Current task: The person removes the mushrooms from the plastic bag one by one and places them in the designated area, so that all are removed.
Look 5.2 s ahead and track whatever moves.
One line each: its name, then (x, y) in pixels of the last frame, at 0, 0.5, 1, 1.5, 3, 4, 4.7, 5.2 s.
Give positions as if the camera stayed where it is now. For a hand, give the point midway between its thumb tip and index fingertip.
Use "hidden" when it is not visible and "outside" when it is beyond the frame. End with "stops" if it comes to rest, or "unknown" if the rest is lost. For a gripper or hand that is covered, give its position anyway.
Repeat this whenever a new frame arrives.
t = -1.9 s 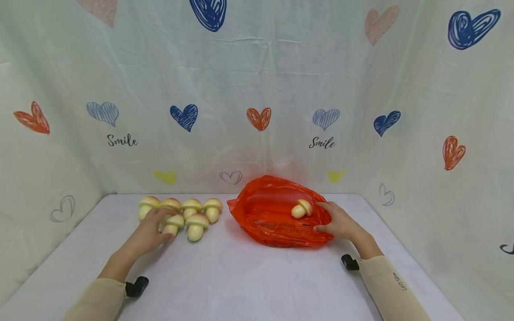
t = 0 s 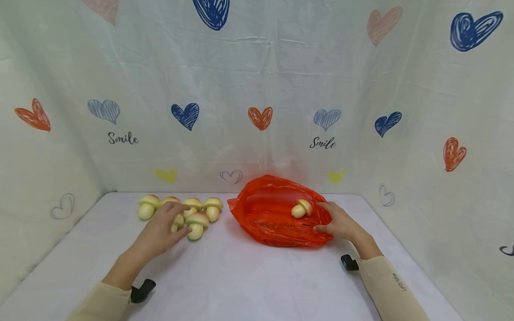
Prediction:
cream toy mushroom with pinkish cap: (302, 209) (302, 209) (302, 209) (302, 209) (304, 210) (304, 212) (296, 213) (278, 219)
left hand: (186, 221) (222, 228) (260, 227) (286, 220) (306, 213) (305, 213) (297, 213) (278, 221)

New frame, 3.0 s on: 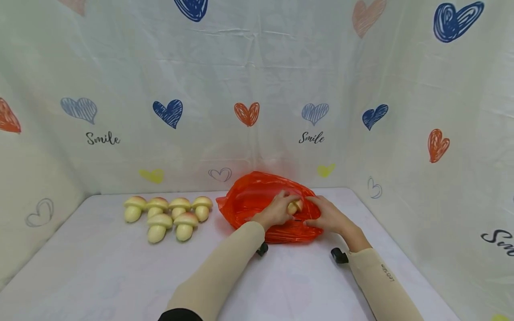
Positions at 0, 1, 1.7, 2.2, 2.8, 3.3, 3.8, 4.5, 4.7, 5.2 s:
cream toy mushroom with pinkish cap: (295, 206) (294, 209) (286, 209) (267, 217) (225, 223) (182, 225) (137, 223) (131, 226) stops
left hand: (297, 209) (296, 209) (287, 209) (267, 220) (224, 227) (178, 229) (133, 226) (124, 228) stops

